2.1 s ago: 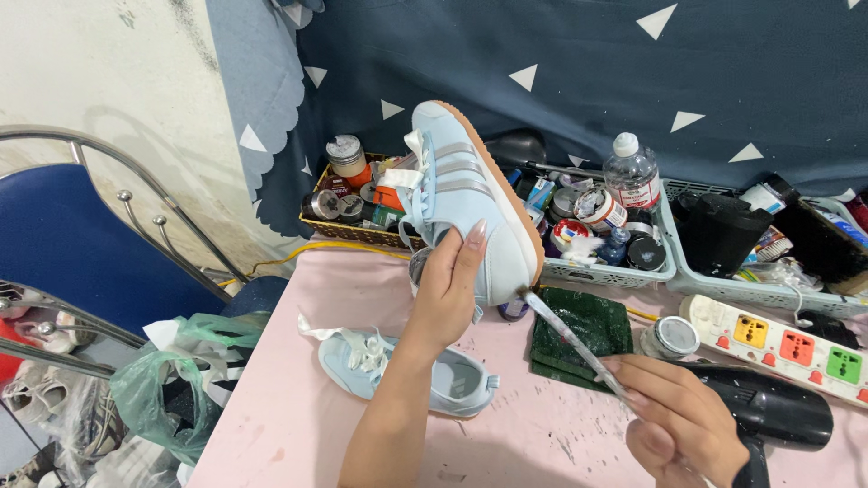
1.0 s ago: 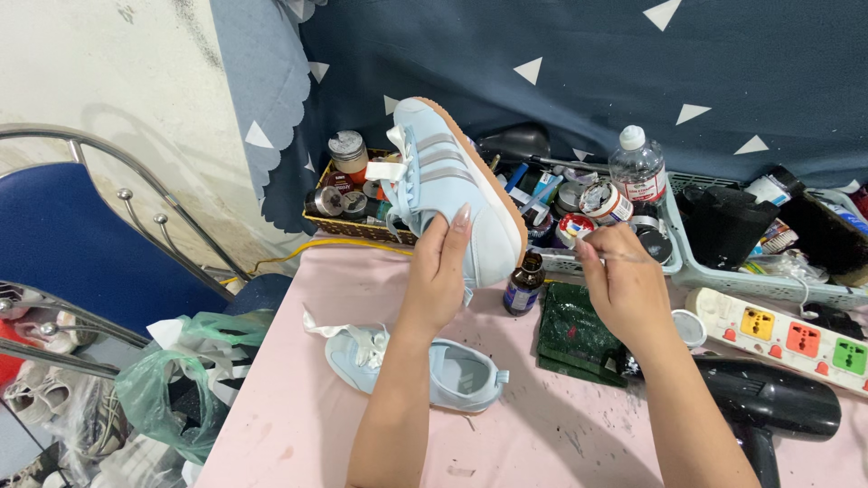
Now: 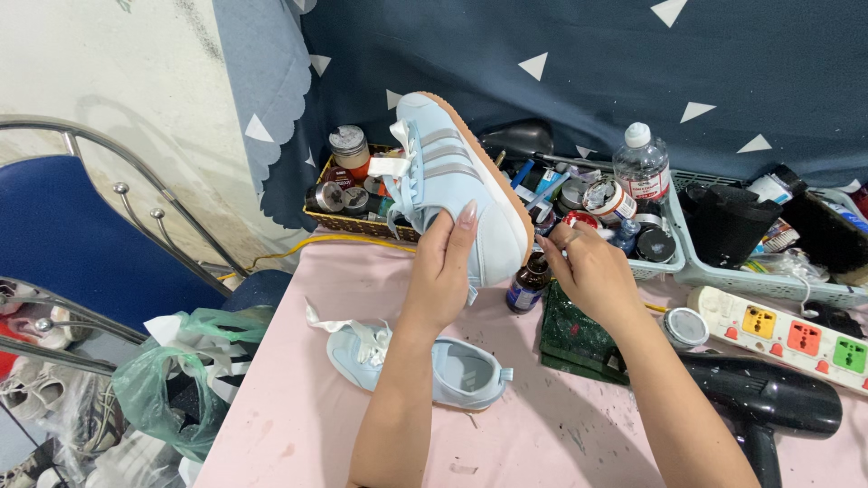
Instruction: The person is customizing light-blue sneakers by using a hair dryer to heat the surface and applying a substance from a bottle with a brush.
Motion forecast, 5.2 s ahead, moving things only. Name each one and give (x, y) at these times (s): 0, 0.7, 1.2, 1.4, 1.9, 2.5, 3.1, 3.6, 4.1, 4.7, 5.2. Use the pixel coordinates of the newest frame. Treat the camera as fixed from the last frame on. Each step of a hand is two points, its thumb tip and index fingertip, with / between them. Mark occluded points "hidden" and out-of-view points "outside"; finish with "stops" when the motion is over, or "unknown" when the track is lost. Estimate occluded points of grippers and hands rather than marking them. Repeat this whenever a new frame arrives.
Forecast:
light-blue sneaker: (461, 190) (465, 193) (467, 193) (470, 194) (483, 198) (489, 199) (491, 198) (496, 197) (492, 197) (491, 199) (484, 191)
paint-stained flat paintbrush: (567, 247) (661, 292) (678, 324) (714, 325) (642, 381) (651, 380) (672, 377) (664, 380) (651, 384) (650, 390) (662, 392)
left hand: (468, 215)/(475, 240) (473, 218)/(475, 246) (477, 220)/(475, 249) (478, 221)/(484, 246) (493, 229)/(501, 249) (498, 228)/(500, 255) (506, 233)/(511, 251) (509, 234)/(515, 250) (503, 231)/(503, 257) (507, 231)/(504, 260) (510, 236)/(506, 258)
right hand: (544, 244)/(559, 246) (624, 272)/(623, 277) (643, 296)/(631, 294) (713, 318)/(703, 307) (646, 388)/(672, 382) (651, 382)/(676, 383) (670, 379)/(684, 379) (664, 383)/(680, 387) (651, 383)/(663, 385) (658, 386)/(659, 395) (660, 381)/(672, 390)

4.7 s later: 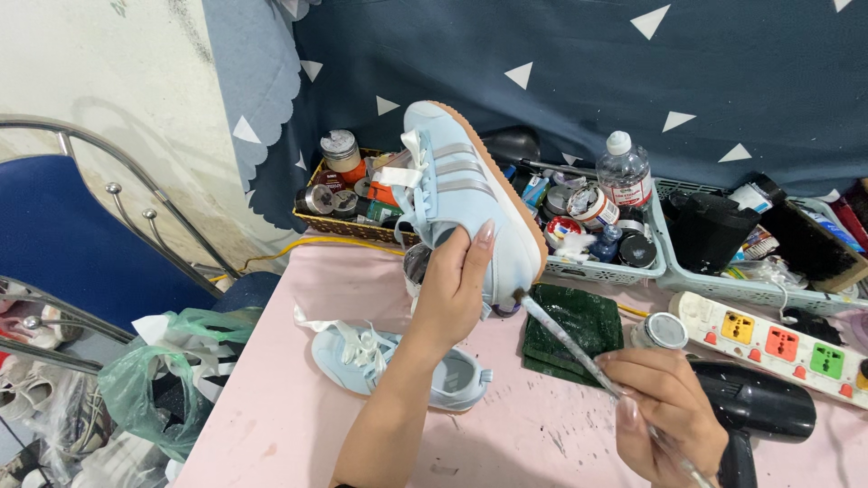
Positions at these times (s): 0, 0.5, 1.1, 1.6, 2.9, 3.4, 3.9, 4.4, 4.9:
light-blue sneaker: (472, 202) (465, 194) (474, 190) (471, 192) (464, 191) (445, 248) (461, 370) (442, 367) (439, 366)
paint-stained flat paintbrush: (606, 384) (618, 386) (621, 369) (626, 371) (689, 359) (577, 362) (587, 383) stops
black hair dryer: (743, 401) (743, 401) (743, 401) (743, 401) (743, 401) (743, 401) (731, 398) (823, 407) (818, 412)
left hand: (486, 234)/(484, 262) (489, 238)/(487, 259) (499, 248)/(492, 261) (494, 242)/(492, 258) (479, 236)/(488, 249) (478, 295)/(471, 249) (562, 401)/(565, 378) (527, 400)/(524, 382) (523, 399)/(514, 371)
right hand: (629, 385)/(630, 394) (631, 381)/(641, 389) (626, 374)/(637, 381) (631, 371)/(641, 378) (714, 395)/(725, 389) (587, 404)/(575, 380) (692, 445)/(718, 446) (743, 472)/(769, 432) (745, 475)/(778, 435)

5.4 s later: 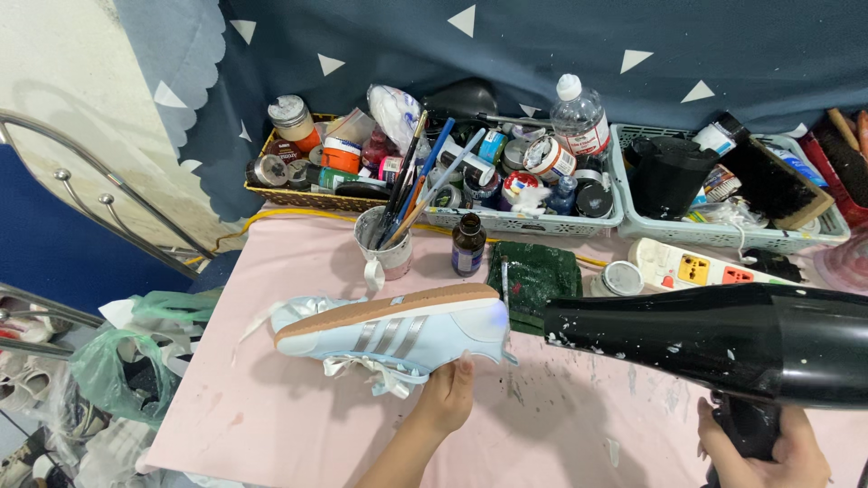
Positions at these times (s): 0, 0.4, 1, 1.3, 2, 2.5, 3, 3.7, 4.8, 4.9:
light-blue sneaker: (396, 332) (396, 330) (382, 327) (373, 324) (366, 322) (366, 323) (377, 323) (374, 321) (336, 324) (338, 326)
black hair dryer: (739, 344) (725, 352) (714, 341) (712, 343) (713, 358) (714, 348) (696, 323) (667, 311) (680, 342) (682, 339)
left hand: (469, 358)/(473, 336) (466, 357)/(477, 342) (442, 362)/(427, 319) (451, 351)/(445, 326) (449, 343)/(453, 326) (440, 344)/(438, 314) (413, 350)/(429, 310) (388, 357)/(403, 309) (440, 362)/(441, 338) (437, 360)/(436, 333)
right hand: (701, 416)/(741, 379) (688, 419)/(721, 380) (674, 409)/(705, 378) (666, 406)/(696, 374) (673, 422)/(688, 386) (674, 409)/(702, 373) (650, 391)/(675, 360) (625, 385)/(644, 357) (636, 399)/(668, 359) (640, 393)/(672, 356)

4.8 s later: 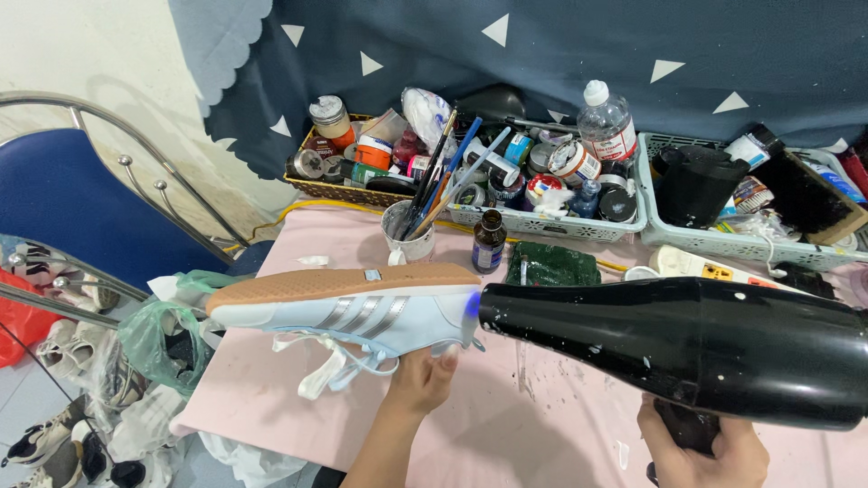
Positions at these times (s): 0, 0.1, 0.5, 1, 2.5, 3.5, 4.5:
light-blue sneaker: (359, 309) (361, 311) (365, 305) (375, 276) (610, 298) (627, 299) (523, 293)
black hair dryer: (692, 346) (694, 344) (696, 325) (670, 347) (677, 344) stops
left hand: (454, 352)/(456, 331) (451, 350)/(452, 325) (451, 333)/(449, 311) (431, 315)/(423, 292) (554, 327)/(542, 270) (570, 274)/(575, 274) (449, 250)/(492, 239)
right hand: (646, 403)/(682, 366) (651, 397)/(685, 363) (655, 384)/(674, 373) (646, 407)/(665, 400) (652, 301)/(614, 270) (645, 293)/(592, 275) (680, 356)/(612, 312)

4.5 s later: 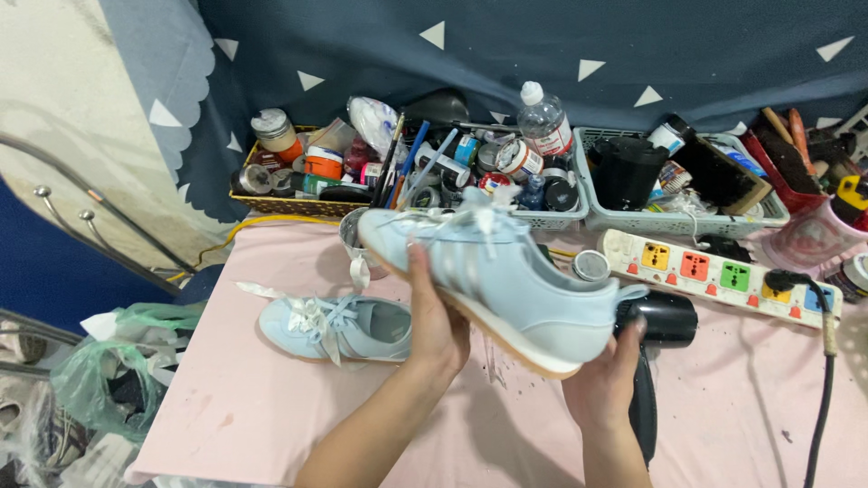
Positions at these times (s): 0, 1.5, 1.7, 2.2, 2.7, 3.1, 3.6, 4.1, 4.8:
light-blue sneaker: (488, 285) (524, 313) (449, 322) (419, 334) (316, 310) stops
light-blue sneaker: (339, 329) (301, 317) (281, 313) (288, 302) (406, 303) (412, 305) (387, 306) (384, 307) (381, 330)
left hand: (413, 252)/(453, 239) (320, 305)/(323, 300) (269, 306)/(282, 304) (334, 358)/(314, 336) (476, 380)/(482, 364) (459, 373)/(448, 329) (450, 332)/(452, 303) (442, 331)/(449, 306) (436, 339)/(451, 316)
right hand: (632, 327)/(569, 296) (577, 326)/(600, 298) (500, 335)/(517, 303) (420, 359)/(430, 307) (499, 333)/(481, 288) (506, 356)/(492, 296) (472, 332)/(480, 281) (488, 317)/(480, 275) (487, 309)/(475, 279)

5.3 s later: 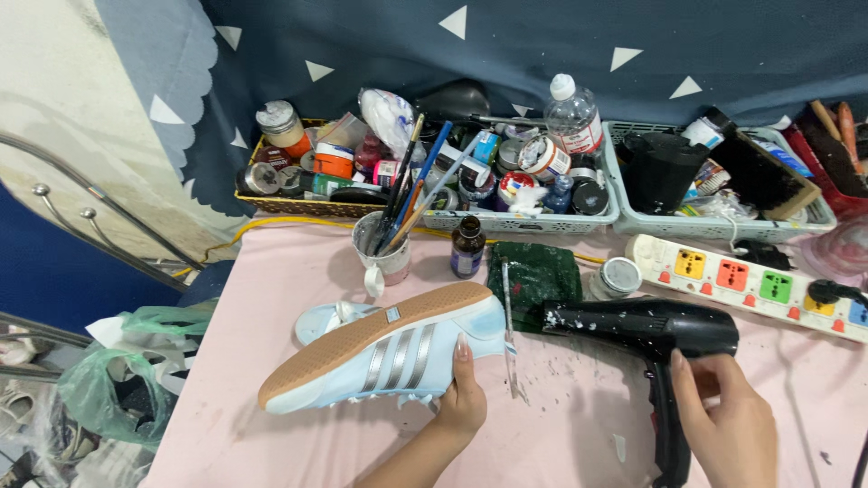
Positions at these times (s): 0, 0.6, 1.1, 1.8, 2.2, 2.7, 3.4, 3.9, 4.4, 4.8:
light-blue sneaker: (393, 352) (397, 337) (398, 339) (396, 338) (395, 339) (397, 335) (394, 328) (394, 330) (358, 344) (358, 343)
black hair dryer: (662, 329) (676, 330) (706, 326) (694, 330) (685, 331) (715, 305) (665, 286) (674, 289) (688, 306) (703, 312)
left hand: (464, 350)/(467, 328) (469, 336)/(475, 323) (474, 339)/(484, 327) (472, 339)/(481, 328) (471, 341)/(478, 323) (445, 345)/(456, 318) (427, 350)/(420, 312) (472, 360)/(452, 332) (461, 355)/(459, 334) (455, 351)/(450, 332)
right hand: (668, 366)/(692, 376) (656, 407)/(673, 380) (682, 398)/(711, 361) (674, 394)/(700, 359) (671, 395)/(696, 359) (688, 380)/(714, 356) (638, 371)/(653, 348) (645, 374)/(658, 350) (659, 382)/(685, 350) (668, 384)/(695, 357)

